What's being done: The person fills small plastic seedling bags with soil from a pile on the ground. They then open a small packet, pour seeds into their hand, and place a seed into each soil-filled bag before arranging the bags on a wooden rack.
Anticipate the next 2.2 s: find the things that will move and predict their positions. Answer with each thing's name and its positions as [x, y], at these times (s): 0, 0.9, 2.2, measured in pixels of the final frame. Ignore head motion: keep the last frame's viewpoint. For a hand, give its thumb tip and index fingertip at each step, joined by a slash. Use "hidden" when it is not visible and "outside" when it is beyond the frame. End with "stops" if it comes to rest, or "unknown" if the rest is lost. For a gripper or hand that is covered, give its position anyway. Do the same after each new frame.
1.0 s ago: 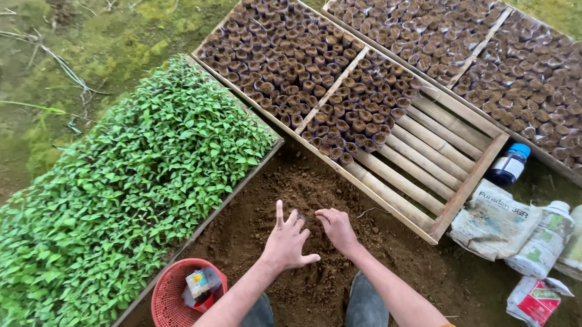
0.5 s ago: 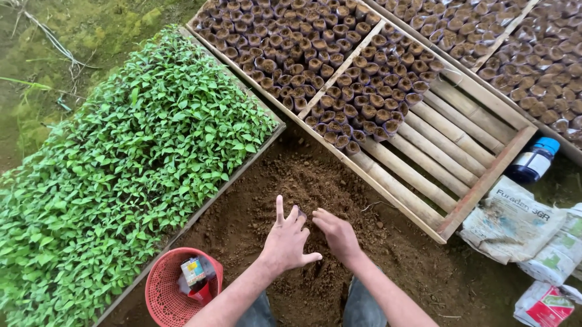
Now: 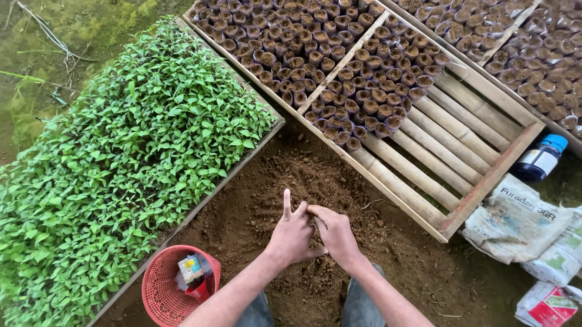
left hand: [326, 252]/[306, 228] [317, 244]/[303, 227] [317, 243]/[302, 228]

